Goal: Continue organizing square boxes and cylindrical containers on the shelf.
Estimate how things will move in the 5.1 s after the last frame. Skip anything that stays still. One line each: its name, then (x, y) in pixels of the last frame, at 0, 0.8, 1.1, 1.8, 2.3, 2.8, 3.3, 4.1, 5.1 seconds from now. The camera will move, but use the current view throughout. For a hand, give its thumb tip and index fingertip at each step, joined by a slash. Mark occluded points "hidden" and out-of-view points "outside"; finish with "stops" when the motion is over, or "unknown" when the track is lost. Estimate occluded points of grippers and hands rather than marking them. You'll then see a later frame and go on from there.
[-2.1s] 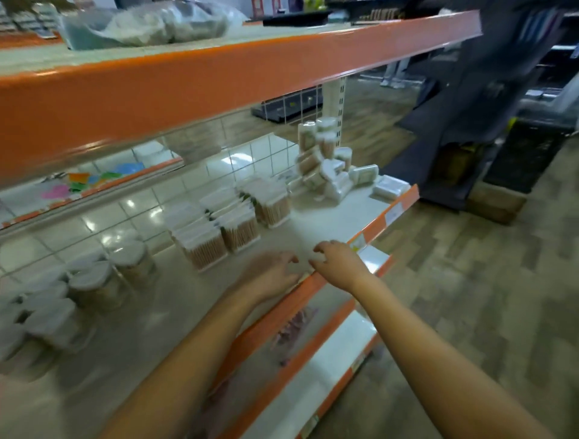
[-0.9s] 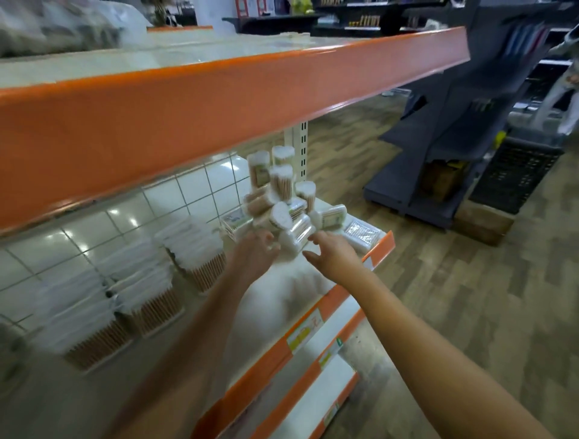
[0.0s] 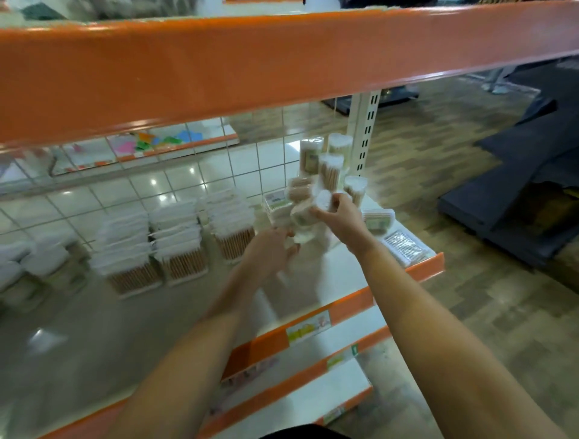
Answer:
clear cylindrical cotton swab container: (310, 209) (274, 277) (231, 295) (85, 339) outside outside (3, 346) outside outside
left hand: (297, 243)/(289, 230) (258, 305)/(243, 287) (214, 328)/(201, 309) (53, 377)/(55, 349) outside outside outside outside (180, 299)/(183, 278)
right hand: (311, 206)/(326, 199) (272, 275)/(267, 254) (227, 294)/(219, 272) (64, 342)/(74, 310) outside (44, 380)/(53, 346) (48, 370)/(52, 343) (35, 365)/(39, 350) (214, 290)/(215, 276)

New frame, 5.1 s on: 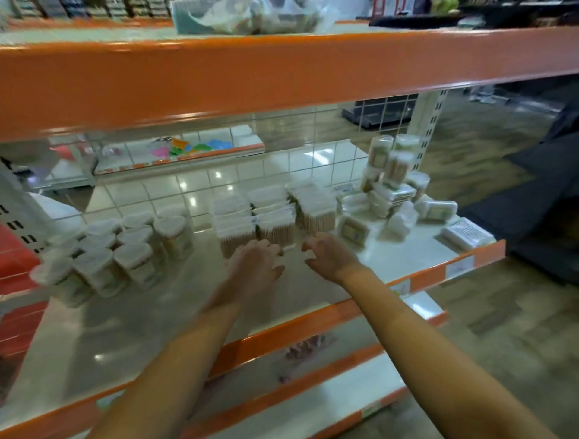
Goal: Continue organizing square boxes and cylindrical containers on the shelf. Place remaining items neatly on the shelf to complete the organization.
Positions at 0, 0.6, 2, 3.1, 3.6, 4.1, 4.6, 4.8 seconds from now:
clear cylindrical cotton swab container: (355, 231) (354, 220) (303, 263) (191, 273) (181, 259) (176, 255) (174, 250) (173, 249)
left hand: (283, 263)/(283, 247) (322, 257)/(319, 250) (294, 252)/(283, 242) (199, 271)/(182, 250) (190, 257)/(166, 235) (185, 253)/(161, 231) (181, 248)/(159, 226) (181, 248)/(160, 224)
right hand: (308, 258)/(305, 249) (354, 229)/(358, 216) (304, 279)/(295, 259) (210, 288)/(208, 270) (184, 279)/(193, 268) (178, 269)/(189, 263) (181, 264)/(192, 257) (182, 261)/(192, 256)

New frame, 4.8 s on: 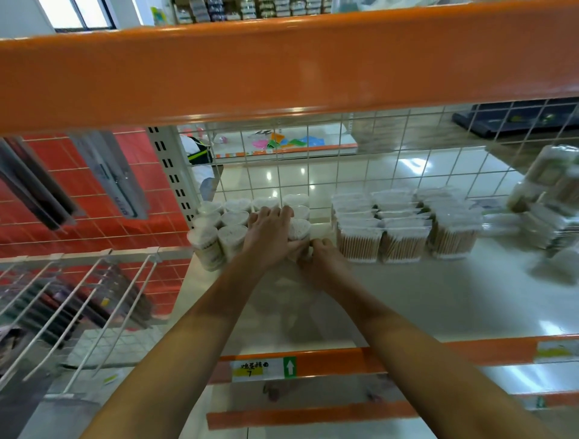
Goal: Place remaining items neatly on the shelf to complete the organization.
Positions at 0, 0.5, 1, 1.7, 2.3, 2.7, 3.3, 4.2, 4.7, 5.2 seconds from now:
clear cylindrical cotton swab container: (566, 262) (566, 262) (566, 262) (566, 262) (566, 262) (570, 254) (557, 252) (567, 258) (532, 284) (474, 321)
left hand: (308, 238)/(291, 211) (317, 241)/(311, 214) (406, 273)/(399, 257) outside/(557, 276) outside/(570, 275) outside/(549, 249) outside/(540, 256) outside/(555, 239) (574, 266)/(520, 257) (502, 305)/(463, 289)
right hand: (303, 250)/(310, 247) (314, 271)/(318, 261) (420, 273)/(424, 257) outside outside outside outside outside outside/(554, 275) (533, 338)/(495, 306)

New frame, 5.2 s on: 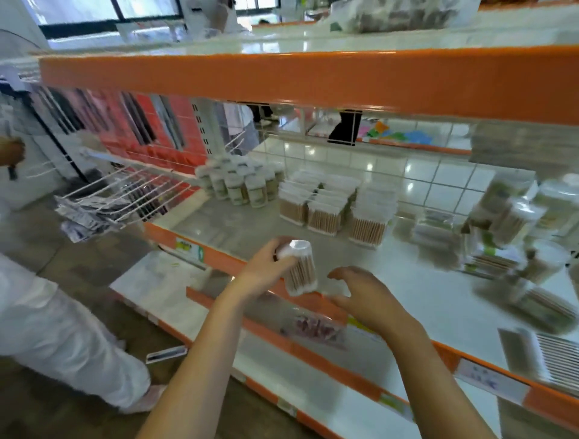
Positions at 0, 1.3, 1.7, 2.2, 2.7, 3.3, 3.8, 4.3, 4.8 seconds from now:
clear cylindrical cotton swab container: (298, 267) (163, 222) (167, 203) (160, 192) (143, 195) (168, 193) (178, 192) (193, 188) (196, 187)
left hand: (302, 255)/(297, 241) (165, 210)/(172, 199) (172, 194)/(178, 186) (163, 189)/(172, 179) (143, 187)/(169, 185) (182, 192)/(178, 180) (177, 194)/(186, 181) (185, 197)/(191, 186) (187, 202)/(192, 190)
right hand: (325, 292)/(325, 268) (175, 236)/(183, 228) (170, 212)/(180, 212) (173, 205)/(171, 202) (161, 209)/(156, 204) (163, 209)/(183, 202) (183, 209)/(194, 206) (193, 203)/(212, 199) (195, 199)/(216, 193)

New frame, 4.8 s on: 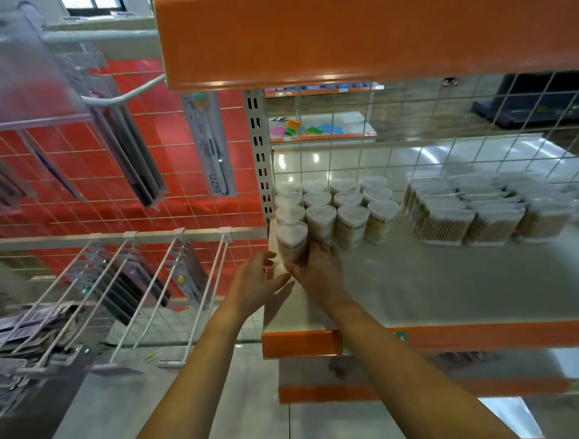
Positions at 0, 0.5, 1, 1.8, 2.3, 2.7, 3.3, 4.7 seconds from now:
left hand: (290, 272)/(275, 251) (305, 277)/(295, 262) (411, 284)/(403, 264) outside outside outside outside (578, 302)/(537, 285)
right hand: (285, 263)/(304, 242) (308, 270)/(315, 252) (421, 279)/(422, 267) outside outside outside outside outside

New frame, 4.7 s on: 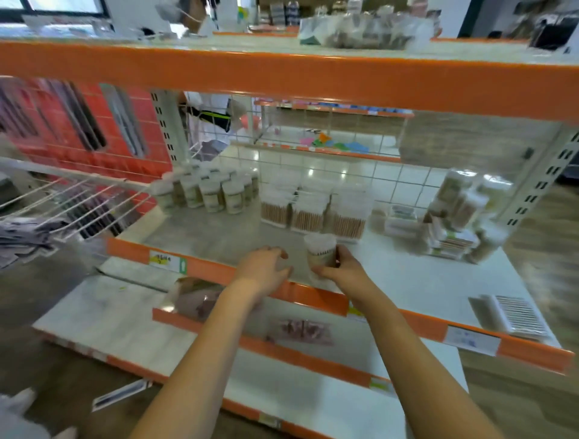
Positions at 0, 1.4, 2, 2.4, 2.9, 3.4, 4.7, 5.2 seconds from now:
clear cylindrical cotton swab container: (320, 253) (196, 213) (178, 201) (182, 209) (185, 205) (182, 198) stops
left hand: (292, 265)/(285, 253) (178, 228)/(177, 225) (171, 192)/(177, 178) (176, 206)/(184, 194) (176, 204)/(181, 195) (181, 200)/(182, 186) (227, 235)/(239, 227) (297, 255)/(306, 250)
right hand: (311, 265)/(321, 246) (188, 222)/(195, 206) (170, 212)/(181, 196) (177, 220)/(188, 205) (182, 218)/(198, 214) (185, 211)/(200, 213) (250, 242)/(265, 240) (320, 268)/(333, 264)

